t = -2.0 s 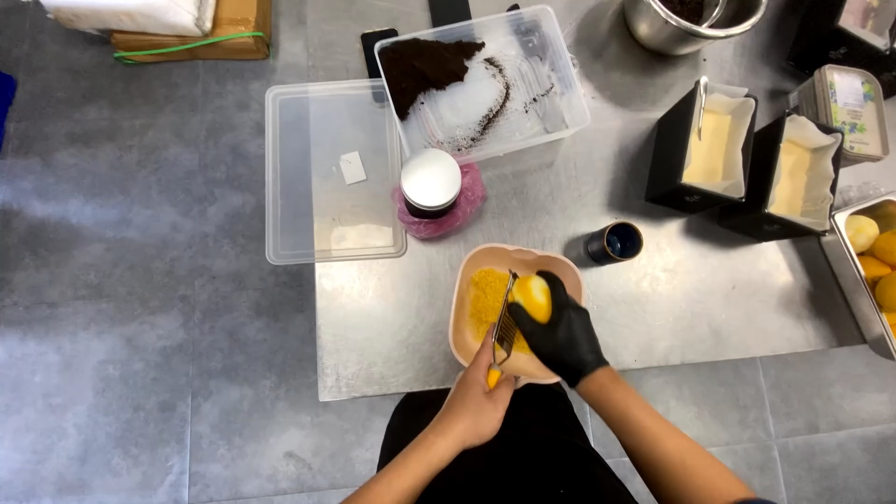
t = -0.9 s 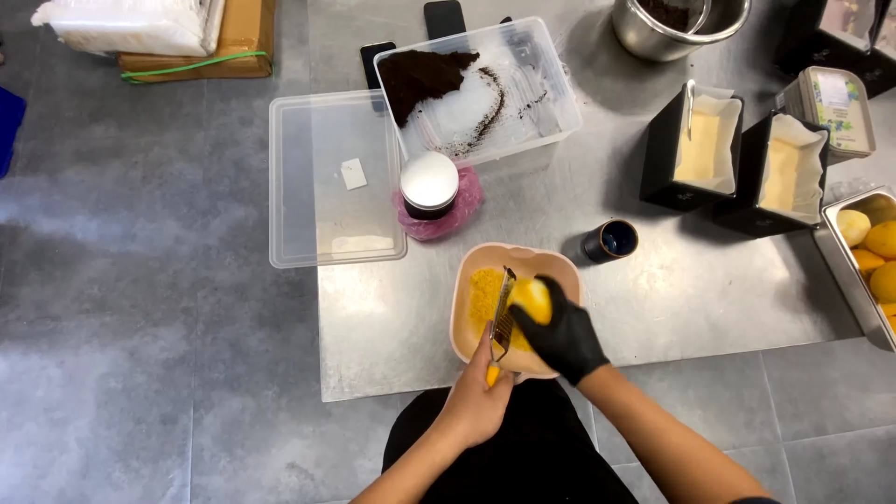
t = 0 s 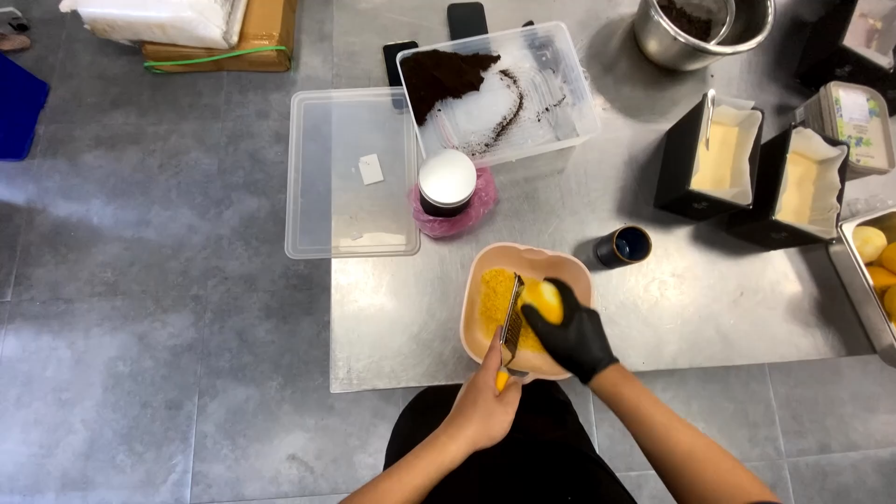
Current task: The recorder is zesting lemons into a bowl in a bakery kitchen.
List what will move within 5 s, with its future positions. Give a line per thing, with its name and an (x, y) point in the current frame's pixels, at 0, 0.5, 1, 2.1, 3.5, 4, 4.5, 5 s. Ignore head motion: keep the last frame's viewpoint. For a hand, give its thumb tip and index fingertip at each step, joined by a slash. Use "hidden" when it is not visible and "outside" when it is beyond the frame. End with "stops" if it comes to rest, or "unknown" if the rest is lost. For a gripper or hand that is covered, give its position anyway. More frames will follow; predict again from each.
partly zested lemon: (543, 301) (543, 305) (525, 321) (573, 308) (542, 303) (533, 318) (538, 287) (537, 310)
metal grater with yellow handle: (511, 330) (511, 327) (500, 318) (508, 315) (514, 316) (508, 316) (509, 314) (503, 308)
left hand: (516, 382)/(493, 326) (516, 375)/(494, 321) (510, 366)/(484, 314) (512, 366)/(491, 312) (517, 367)/(497, 313) (513, 365)/(496, 313) (518, 362)/(497, 308) (509, 354)/(489, 304)
right hand: (521, 312)/(540, 284) (527, 313)/(546, 271) (517, 325)/(538, 285) (592, 311)/(561, 289) (528, 309)/(548, 273) (527, 320)/(547, 280) (524, 306)/(543, 268) (523, 322)/(531, 284)

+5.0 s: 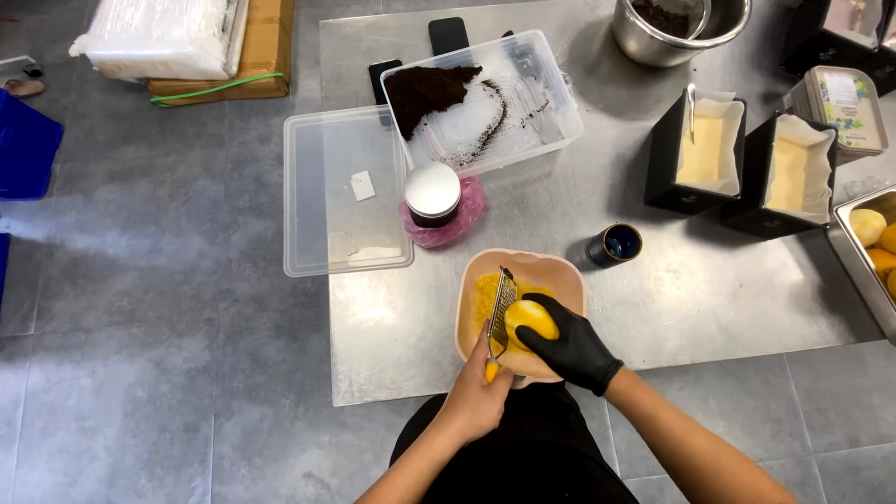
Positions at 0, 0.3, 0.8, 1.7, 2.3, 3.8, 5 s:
partly zested lemon: (532, 322) (560, 320) (547, 305) (535, 299) (537, 291) (571, 321) (552, 302)
metal grater with yellow handle: (498, 322) (500, 324) (510, 332) (503, 333) (507, 334) (506, 324) (517, 327)
left hand: (506, 367)/(484, 318) (505, 373)/(485, 327) (518, 378)/(507, 328) (513, 382)/(494, 330) (516, 384)/(492, 330) (511, 375)/(488, 324) (522, 379)/(505, 325)
right hand: (518, 334)/(525, 297) (565, 328)/(551, 307) (528, 315)/(551, 275) (515, 315)/(532, 281) (514, 314)/(534, 284) (590, 305)/(557, 298) (531, 312)/(551, 283)

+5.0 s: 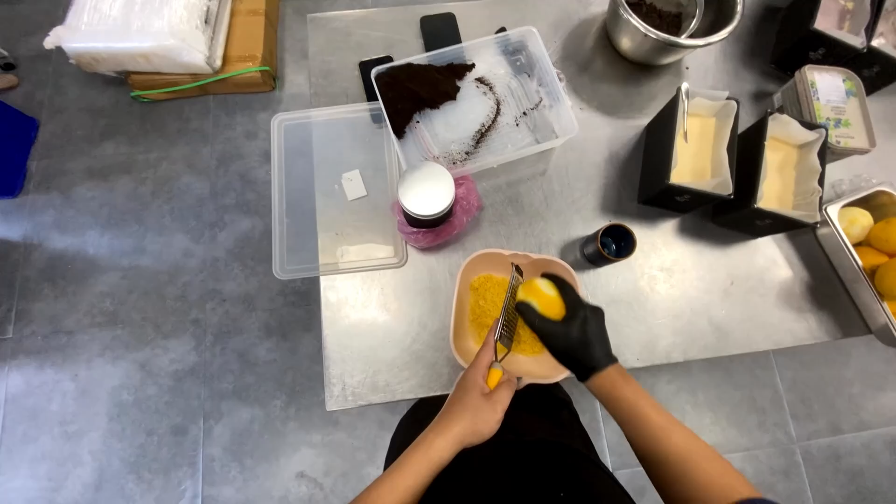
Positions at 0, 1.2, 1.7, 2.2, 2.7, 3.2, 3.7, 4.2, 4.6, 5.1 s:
partly zested lemon: (542, 298) (540, 300) (548, 300) (555, 301) (556, 314) (538, 292) (526, 327) (531, 300) (522, 320) (523, 309)
metal grater with yellow handle: (507, 323) (505, 323) (495, 317) (486, 313) (498, 322) (501, 328) (496, 325) (496, 319) stops

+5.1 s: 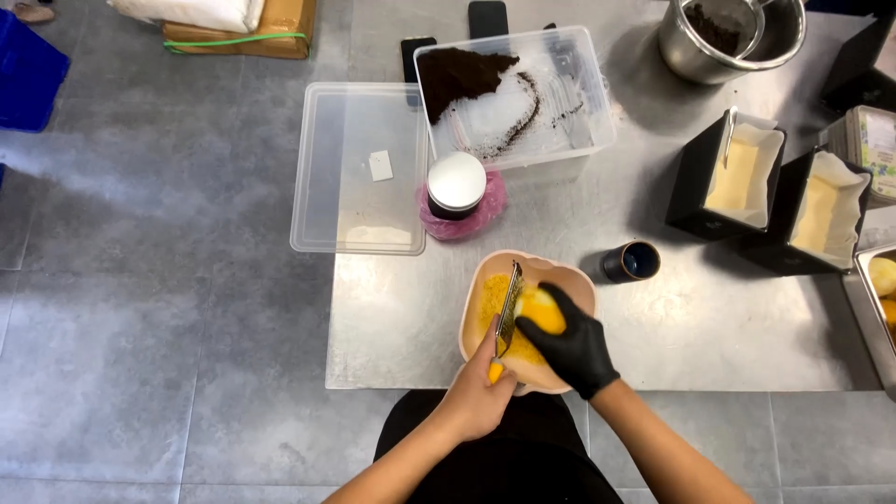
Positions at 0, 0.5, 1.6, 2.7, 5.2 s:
partly zested lemon: (540, 311) (560, 315) (568, 304) (573, 289) (563, 274)
metal grater with yellow handle: (507, 319) (515, 313) (524, 317) (527, 317) hidden
left hand: (515, 366)/(495, 311) (515, 368)/(499, 308) (525, 371)/(517, 320) (526, 371)/(521, 319) unknown
right hand: (525, 315)/(549, 277) (558, 315)/(555, 292) (571, 303)/(574, 282) (554, 300)/(583, 261) (543, 288)/(570, 246)

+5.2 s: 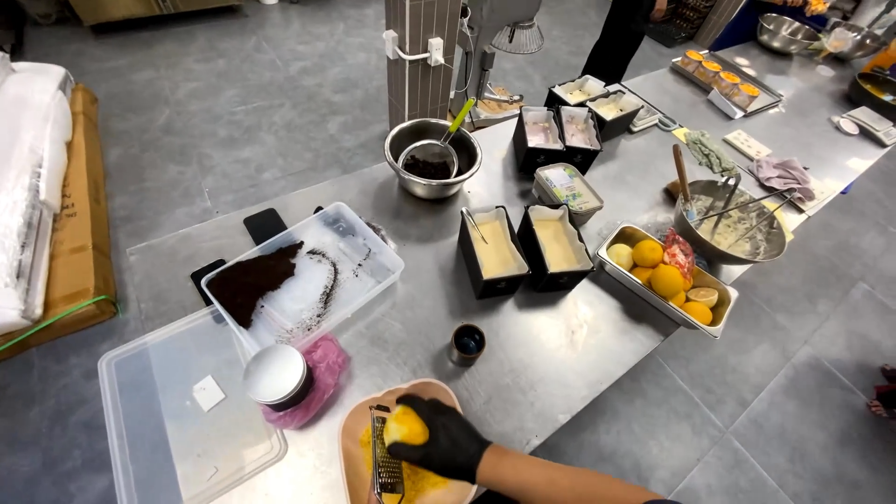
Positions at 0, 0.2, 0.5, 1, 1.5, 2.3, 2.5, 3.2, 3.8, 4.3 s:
partly zested lemon: (406, 428) (413, 452) (415, 456) (411, 428) (448, 435) (424, 428) (425, 435) (417, 446) (415, 440) (413, 462)
metal grater with yellow handle: hidden (386, 461) (387, 475) (385, 468) (385, 470) (398, 477) (395, 479) (390, 484) (394, 482) (382, 480)
right hand: (393, 454)/(401, 399) (402, 475)/(404, 417) (406, 476)/(404, 417) (405, 460)/(407, 404) (457, 410)/(428, 437) (412, 457)/(418, 405) (415, 464)/(419, 409) (409, 476)/(412, 422) (405, 472)/(410, 423) (402, 481)/(405, 426)

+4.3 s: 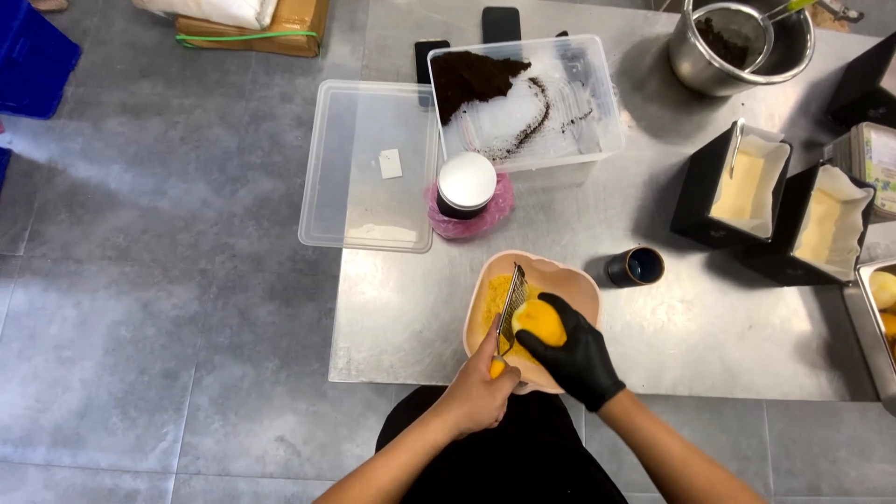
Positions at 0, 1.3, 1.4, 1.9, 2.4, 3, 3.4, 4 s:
partly zested lemon: (539, 323) (560, 322) (561, 321) (567, 298) (551, 310) (549, 310) (544, 331) (578, 335)
metal grater with yellow handle: (508, 319) (521, 324) (519, 327) (524, 332) (516, 328) stops
left hand: (514, 373)/(494, 316) (526, 375)/(521, 354) (527, 376)/(522, 354) (527, 383)/(509, 324) (523, 378)/(501, 319) stops
right hand: (522, 331)/(548, 291) (541, 340)/(568, 295) (548, 332)/(566, 295) (545, 313)/(570, 271) (529, 330)/(553, 289) (528, 334)/(550, 289) (530, 337)/(552, 288) (592, 339)/(564, 308)

